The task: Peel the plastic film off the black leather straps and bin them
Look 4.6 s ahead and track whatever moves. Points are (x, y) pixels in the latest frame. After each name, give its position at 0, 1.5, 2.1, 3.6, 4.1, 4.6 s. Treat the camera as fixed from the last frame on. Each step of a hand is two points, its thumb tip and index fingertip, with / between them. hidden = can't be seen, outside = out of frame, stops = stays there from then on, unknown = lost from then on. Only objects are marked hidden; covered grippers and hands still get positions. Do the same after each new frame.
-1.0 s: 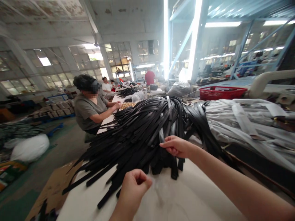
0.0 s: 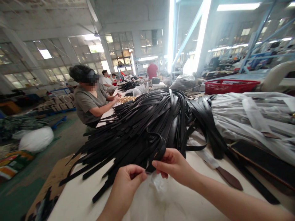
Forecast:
black leather strap: (161, 142) (158, 156) (157, 157) outside hidden hidden
clear plastic sleeve: (147, 193) (143, 198) (146, 192) outside hidden hidden
left hand: (148, 174)/(147, 176) (150, 171)/(144, 183) (151, 170)/(145, 181) outside unknown
right hand: (151, 165)/(157, 167) (150, 160)/(153, 174) (155, 150)/(153, 156) (150, 191)/(146, 191) unknown

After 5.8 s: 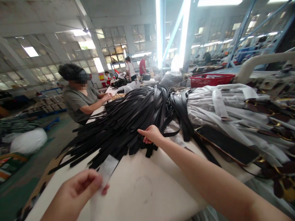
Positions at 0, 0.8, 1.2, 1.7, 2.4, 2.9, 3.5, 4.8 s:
black leather strap: (151, 120) (141, 129) (140, 128) (142, 127) (142, 128) (138, 131) (132, 139) (130, 143)
clear plastic sleeve: (102, 181) (119, 169) (117, 172) (118, 175) (116, 176) (117, 177) (115, 176) (119, 173)
left hand: (113, 171)/(110, 178) (124, 153)/(123, 161) (123, 154)/(123, 161) (125, 158)/(121, 164) (124, 158)/(123, 165) (125, 157)/(124, 168) (123, 156)/(122, 168) (121, 156)/(130, 167)
right hand: (139, 131)/(143, 137) (123, 151)/(126, 154) (123, 157)/(129, 159) (123, 147)/(127, 151) (122, 154)/(126, 157) (122, 145)/(123, 153) (123, 143)/(123, 152) (126, 139)/(132, 148)

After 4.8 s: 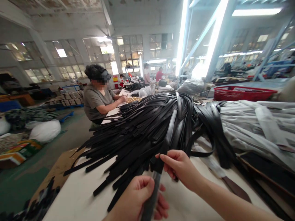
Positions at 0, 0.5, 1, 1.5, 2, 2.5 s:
black leather strap: (161, 158) (162, 164) (165, 167) (155, 186) outside hidden
clear plastic sleeve: (151, 198) (150, 207) (155, 201) (150, 205) outside hidden
left hand: (156, 175)/(161, 189) (160, 177)/(163, 190) (164, 180)/(165, 189) (161, 179)/(161, 187) unknown
right hand: (158, 153)/(162, 164) (163, 149)/(159, 155) (165, 148)/(162, 151) (159, 158)/(157, 164) (155, 170)/(151, 174) (152, 180)/(151, 181)

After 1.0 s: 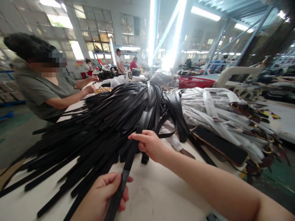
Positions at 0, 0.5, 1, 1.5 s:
black leather strap: (130, 158) (119, 182) hidden hidden
clear plastic sleeve: (118, 198) (112, 205) hidden hidden
right hand: (129, 139)/(127, 143) (122, 152)/(122, 157) (120, 164)/(118, 169) (117, 176)/(118, 176)

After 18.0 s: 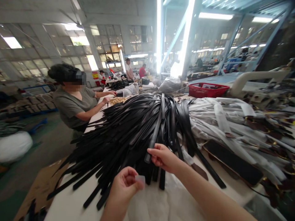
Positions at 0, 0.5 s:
clear plastic sleeve: (139, 190) (141, 197)
left hand: (146, 180)/(137, 178) (142, 182)/(137, 194)
right hand: (146, 150)/(152, 155) (147, 162)/(151, 165)

